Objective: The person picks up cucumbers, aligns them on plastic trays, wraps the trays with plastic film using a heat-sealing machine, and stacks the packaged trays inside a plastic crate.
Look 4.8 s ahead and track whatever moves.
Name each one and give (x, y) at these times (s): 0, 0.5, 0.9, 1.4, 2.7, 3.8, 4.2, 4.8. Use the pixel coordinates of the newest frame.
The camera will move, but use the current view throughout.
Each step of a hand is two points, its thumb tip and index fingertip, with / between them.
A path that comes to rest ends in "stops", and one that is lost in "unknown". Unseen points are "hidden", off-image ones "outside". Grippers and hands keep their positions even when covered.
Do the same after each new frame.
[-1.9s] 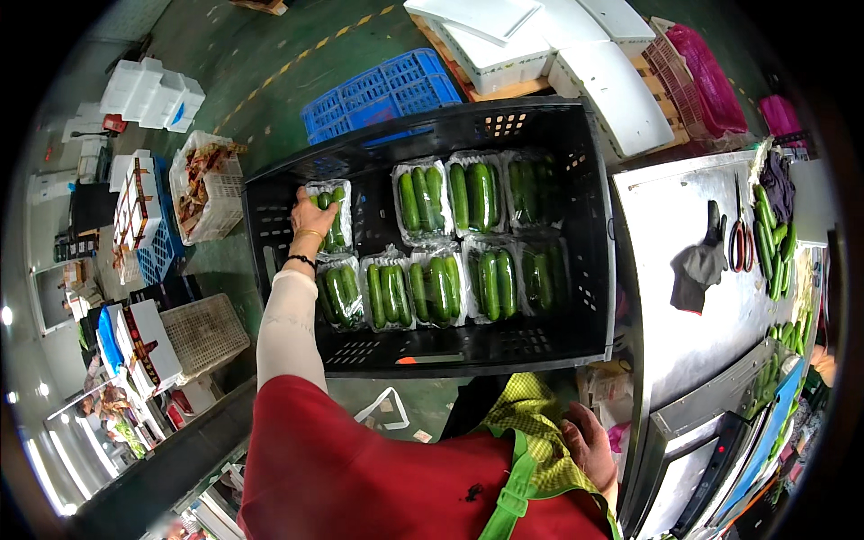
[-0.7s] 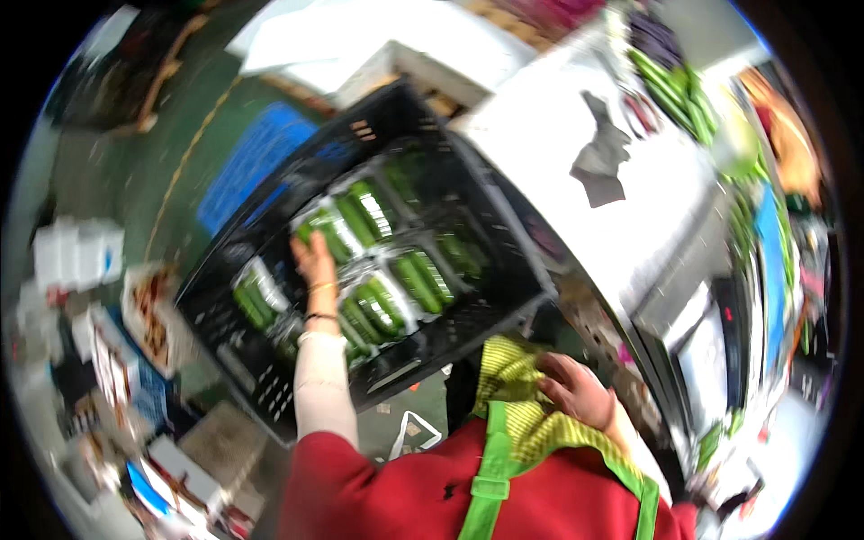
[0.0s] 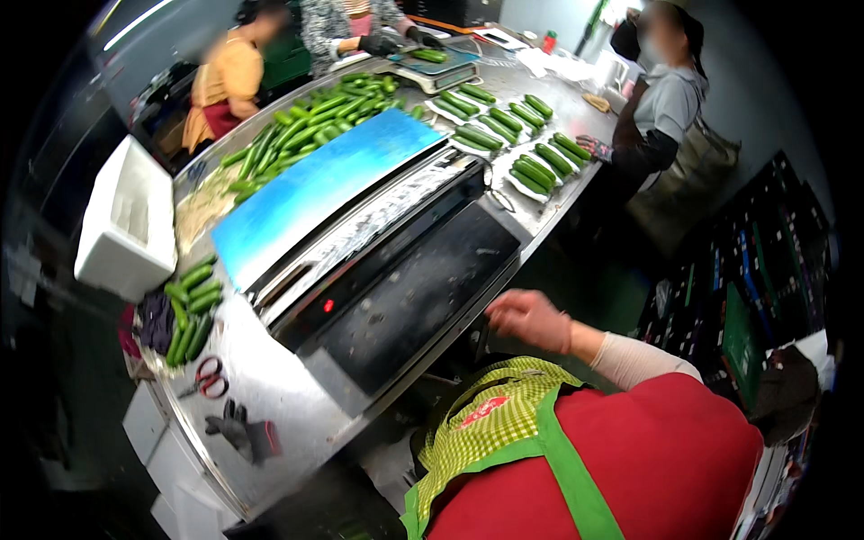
tray of three cucumbers: (532, 177) (532, 177) (532, 177) (532, 177) (532, 177) (522, 199) (533, 198) (442, 144)
left hand: outside (246, 395)/(237, 397) (612, 68)/(614, 69) (678, 59)/(681, 54) (566, 93)/(562, 88) (491, 184)/(488, 180) (504, 182)/(498, 176) (393, 149)/(383, 145)
right hand: (500, 318)/(491, 315) (554, 204)/(552, 208) (544, 210)/(548, 210) (544, 211)/(552, 211) (547, 210)/(553, 208) (548, 212)/(553, 206) (560, 215)/(560, 204) (484, 137)/(477, 130)

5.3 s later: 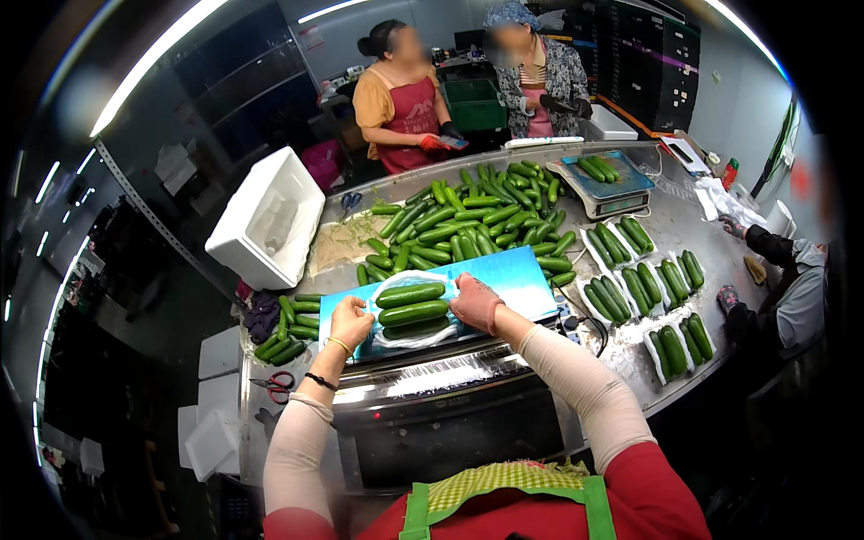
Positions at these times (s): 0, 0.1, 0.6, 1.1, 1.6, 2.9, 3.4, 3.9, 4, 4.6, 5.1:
tray of three cucumbers: (412, 308) (417, 310) (424, 312) (438, 312) (439, 311) (439, 311) (436, 310) (434, 312) (432, 313) (517, 429) (458, 470)
clear plastic wrapping film: (425, 379) (425, 379) (425, 379) (425, 379) (425, 379) (438, 321) (436, 315) (433, 315) (432, 315) (514, 419) (457, 470)
left hand: (370, 316)/(365, 309) (373, 318)/(369, 310) (383, 325)/(379, 316) (396, 328)/(390, 318) (382, 337)/(373, 332) (382, 297)/(380, 289) (380, 316)/(387, 317) (387, 303)/(388, 312) (385, 300)/(383, 312) (468, 402)/(468, 390) (401, 473)/(413, 462)
right hand: (455, 300)/(462, 289) (458, 301)/(463, 291) (468, 303)/(472, 295) (485, 308)/(486, 299) (506, 307)/(506, 293) (473, 280)/(479, 276) (475, 299)/(482, 305) (471, 294)/(478, 295) (472, 292)/(479, 293) (561, 417)/(570, 386) (489, 438)/(480, 427)

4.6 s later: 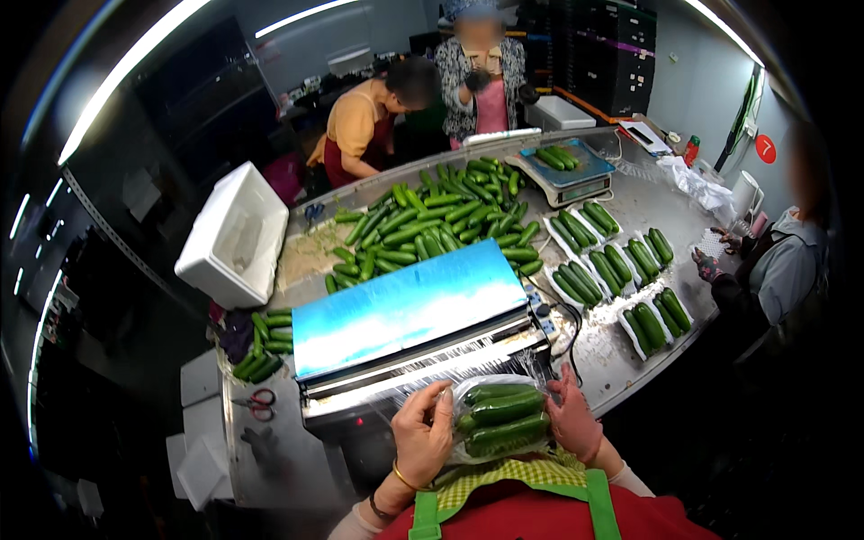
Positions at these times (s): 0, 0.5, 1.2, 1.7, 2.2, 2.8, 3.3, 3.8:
tray of three cucumbers: (501, 418) (448, 467) (481, 481) (427, 508) outside outside stops
clear plastic wrapping film: (497, 410) (447, 467) (484, 474) (435, 498) outside outside outside hidden
left hand: (448, 397)/(446, 385) (391, 476)/(402, 464) (506, 471)/(469, 451) (433, 509)/(391, 465) outside outside outside outside
right hand: (544, 403)/(548, 371) (474, 432)/(464, 422) (479, 425)/(462, 412) (437, 477)/(438, 471) outside/(356, 519) (335, 539)/(335, 519) (342, 539)/(333, 519) (348, 534)/(360, 516)

